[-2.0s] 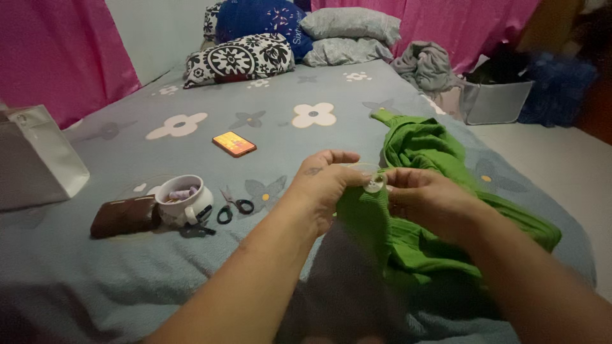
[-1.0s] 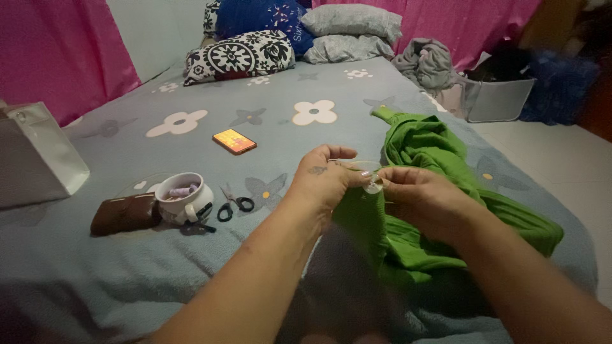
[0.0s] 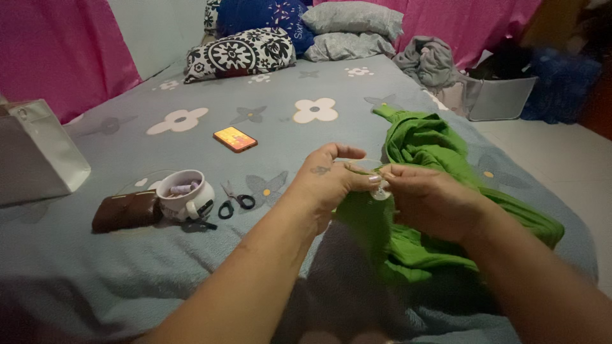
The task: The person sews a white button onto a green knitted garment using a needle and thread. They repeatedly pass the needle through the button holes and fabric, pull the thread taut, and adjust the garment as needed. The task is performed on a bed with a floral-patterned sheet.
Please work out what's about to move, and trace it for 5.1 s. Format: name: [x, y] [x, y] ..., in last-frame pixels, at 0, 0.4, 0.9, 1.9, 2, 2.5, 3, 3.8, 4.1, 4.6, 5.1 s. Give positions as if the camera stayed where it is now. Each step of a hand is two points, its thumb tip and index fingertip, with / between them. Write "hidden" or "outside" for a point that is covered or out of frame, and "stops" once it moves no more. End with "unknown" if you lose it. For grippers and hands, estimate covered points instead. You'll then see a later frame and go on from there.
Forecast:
green knitted garment: [427, 191] [428, 191] [428, 190] [431, 184] [431, 183] [434, 182] [434, 183] [435, 185] [436, 183] [437, 184] [439, 189]
left hand: [376, 179]/[364, 154] [378, 182]/[368, 157] [376, 183]/[364, 156] [379, 182]/[363, 160] [376, 183]/[360, 161] [383, 181]/[366, 162] [378, 180]/[359, 164] [381, 183]/[356, 167] [381, 181]/[352, 167] [371, 177]/[359, 188] [367, 184]/[371, 190]
right hand: [387, 174]/[375, 183] [396, 166]/[385, 176] [391, 187]/[385, 192] [387, 200]/[374, 194] [387, 199]/[382, 197] [391, 199]/[384, 193] [392, 202]/[383, 198] [391, 203]/[378, 195] [392, 197]/[380, 189] [391, 194]/[394, 189] [387, 190]/[385, 187]

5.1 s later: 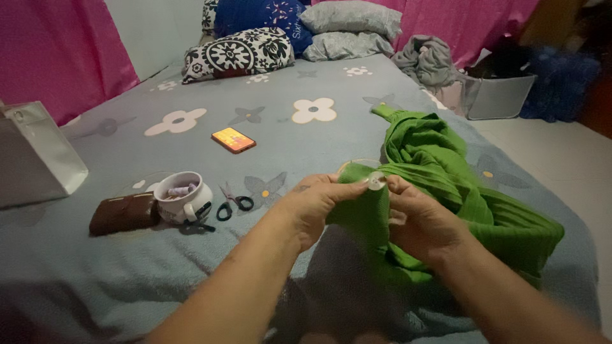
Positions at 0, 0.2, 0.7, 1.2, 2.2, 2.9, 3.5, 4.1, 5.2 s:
green knitted garment: [436, 189] [435, 191] [437, 192] [447, 196] stops
white button: [376, 182] [374, 178] [372, 180] [368, 181] [361, 180] [365, 180] stops
left hand: [364, 184]/[369, 190] [365, 180]/[368, 185] [362, 179]/[360, 185] [361, 182]/[358, 191] [354, 177]/[353, 182] [359, 181]/[360, 191] [362, 178]/[360, 190] [364, 182]/[364, 193] [366, 180]/[366, 188]
right hand: [384, 190]/[383, 187] [385, 189]/[378, 186] [384, 183]/[379, 174] [383, 186]/[365, 168] [369, 182]/[361, 173] [371, 179]/[374, 177] [368, 180]/[374, 177] [379, 172]/[381, 175] [381, 179]/[382, 178]

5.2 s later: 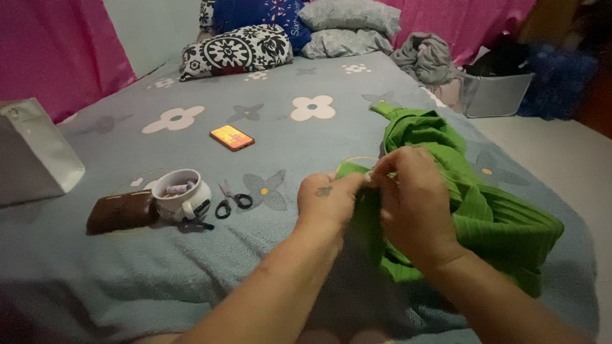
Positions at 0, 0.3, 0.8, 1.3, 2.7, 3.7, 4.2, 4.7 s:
green knitted garment: [451, 193] [451, 193] [449, 195] [447, 195] [427, 198] [429, 198] [427, 197] [421, 201]
white button: [368, 178] hidden hidden hidden [347, 175] [338, 169] [340, 168] [352, 174]
sewing needle with thread: hidden hidden hidden hidden [468, 126] [520, 124] [450, 125] [394, 150]
left hand: [366, 175]/[366, 184] [369, 175]/[358, 179] [371, 175]/[358, 179] [366, 177]/[354, 186] [338, 174]/[335, 182] [330, 171]/[327, 177] [336, 167]/[336, 174] [344, 175]/[347, 180]
right hand: [381, 175]/[383, 173] [380, 174]/[384, 172] [377, 172]/[382, 172] [376, 172]/[384, 171] [476, 130]/[472, 129] [523, 122]/[528, 121] [457, 134]/[454, 132] [399, 154]/[398, 157]

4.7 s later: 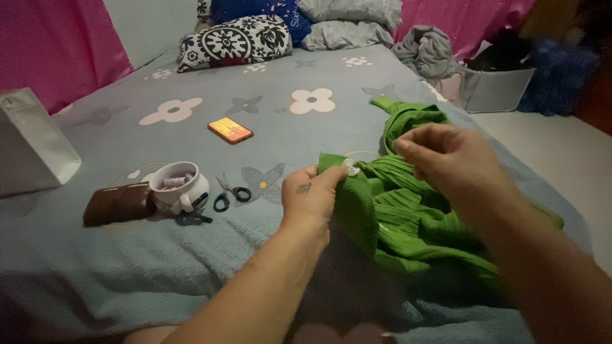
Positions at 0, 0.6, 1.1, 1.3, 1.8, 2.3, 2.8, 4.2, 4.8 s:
green knitted garment: [421, 195] [420, 202] [419, 209] [418, 210] [428, 201] [430, 201] [427, 205] [424, 188] [405, 198]
white button: [351, 167] [357, 168] [357, 167] [359, 168] [357, 170] [358, 172] [353, 170] [376, 170] [385, 132]
sewing needle with thread: [394, 143] [373, 162] [367, 169] [367, 171] [362, 171] [362, 171] [362, 171] hidden hidden
left hand: [343, 168]/[346, 173] [349, 167]/[351, 169] [352, 167]/[353, 167] [354, 166]/[353, 165] [353, 163]/[347, 161] [354, 168]/[351, 163] [345, 168]/[340, 166] [366, 164]/[368, 155] [373, 124]/[375, 118]
right hand: [399, 147]/[398, 150] [378, 163]/[384, 169] [373, 173]/[380, 177] [372, 173]/[379, 176] [367, 175]/[377, 173] [365, 175]/[376, 174] [366, 175]/[374, 175] [383, 159]/[370, 169] [391, 110]/[381, 123]

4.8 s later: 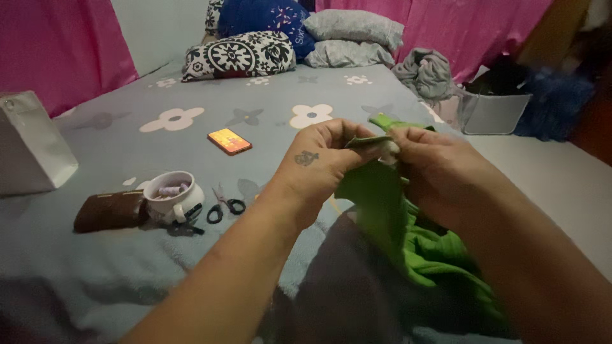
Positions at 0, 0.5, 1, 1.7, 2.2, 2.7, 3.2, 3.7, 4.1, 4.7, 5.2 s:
green knitted garment: [406, 220] [398, 191] [397, 186] [386, 180] [383, 182] [388, 181] [404, 176] stops
white button: [388, 154] [382, 125] [378, 121] [367, 114] [368, 119] [368, 124] [371, 132] stops
sewing needle with thread: hidden hidden hidden hidden hidden [387, 91] [426, 105] [476, 115] [493, 124] [505, 131] [510, 136]
left hand: [377, 145]/[378, 139] [371, 120]/[374, 115] [369, 111]/[371, 105] [364, 108]/[362, 105] [363, 116]/[362, 111] [362, 121]/[360, 116] [359, 129]/[359, 124] [359, 130]/[355, 124] [357, 129]/[355, 124] [355, 129]/[351, 124] [359, 133]/[356, 126]
right hand: [395, 131]/[384, 144] [388, 115]/[368, 129] [387, 110]/[364, 123] [378, 103]/[360, 119] [370, 108]/[362, 120] [389, 87]/[374, 101] [433, 102]/[430, 107] [479, 113]/[479, 122] [494, 123]/[493, 129] [510, 130]/[506, 136] [513, 136]/[511, 142]

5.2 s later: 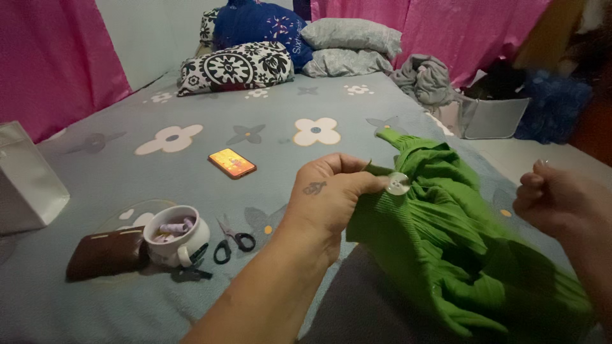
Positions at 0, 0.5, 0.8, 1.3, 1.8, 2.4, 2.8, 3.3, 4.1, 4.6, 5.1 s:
green knitted garment: [447, 233] [448, 234] [442, 238] [441, 239] [440, 241] [441, 241] [439, 243] [440, 243] [435, 242] stops
white button: [398, 183] [398, 182] [402, 184] [402, 188] [407, 187] [405, 188] [409, 191] [410, 193] [408, 188] [410, 187] [404, 186]
sewing needle with thread: [539, 163] [483, 157] [415, 175] [413, 187] [420, 187] [419, 163] [423, 187] hidden hidden hidden hidden
left hand: [384, 182]/[379, 172] [384, 179]/[379, 170] [387, 180]/[383, 171] [391, 181]/[384, 172] [395, 181]/[391, 173] [390, 186]/[388, 174] [397, 184]/[393, 175] [399, 187]/[393, 177] [397, 181]/[378, 170] [399, 181]/[371, 171] [393, 180]/[363, 174]
right hand: [543, 164]/[541, 170] [491, 159]/[484, 162] [419, 175]/[413, 182] [413, 191]/[405, 192] [416, 188]/[408, 191] [429, 161]/[421, 168] [418, 191]/[409, 194] [422, 198]/[412, 199] [416, 193]/[408, 190] [419, 193]/[408, 189] [413, 195]/[393, 191]

